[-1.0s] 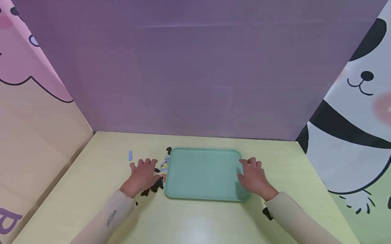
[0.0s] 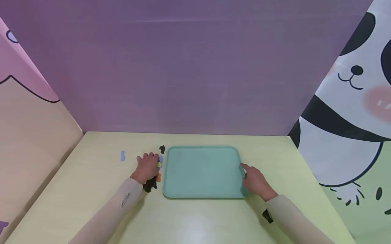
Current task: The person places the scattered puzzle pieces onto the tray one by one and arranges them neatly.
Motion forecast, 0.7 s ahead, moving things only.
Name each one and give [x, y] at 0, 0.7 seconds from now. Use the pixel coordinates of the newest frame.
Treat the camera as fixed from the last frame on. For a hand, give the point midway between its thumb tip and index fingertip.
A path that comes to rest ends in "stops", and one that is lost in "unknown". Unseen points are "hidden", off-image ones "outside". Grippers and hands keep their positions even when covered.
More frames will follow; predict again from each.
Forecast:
blue and yellow puzzle piece: [160, 161] [167, 157]
left hand: [168, 162] [176, 159]

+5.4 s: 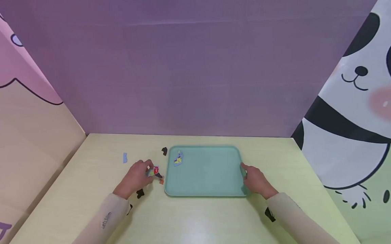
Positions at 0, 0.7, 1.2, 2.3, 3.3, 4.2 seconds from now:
red and green puzzle piece: [153, 171] [151, 171] [172, 173] [177, 176] stops
left hand: [162, 172] [160, 171] [181, 175] [173, 169] [171, 176] [168, 175]

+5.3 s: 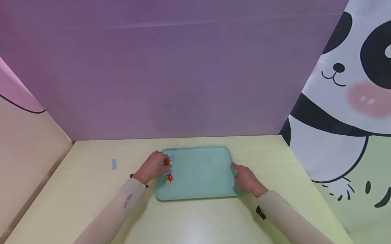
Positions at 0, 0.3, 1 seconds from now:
small orange puzzle piece: [170, 165] [181, 161] [184, 158]
left hand: [178, 165] [189, 162] [192, 158]

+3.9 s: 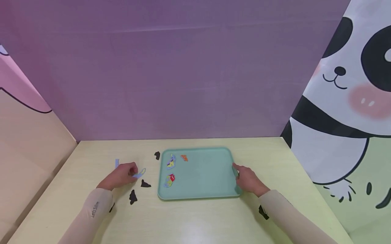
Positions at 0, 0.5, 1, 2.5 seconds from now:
long curved blue puzzle piece: [140, 174] [141, 167] [161, 170] [181, 179]
left hand: [147, 174] [149, 169] [169, 172] [175, 171]

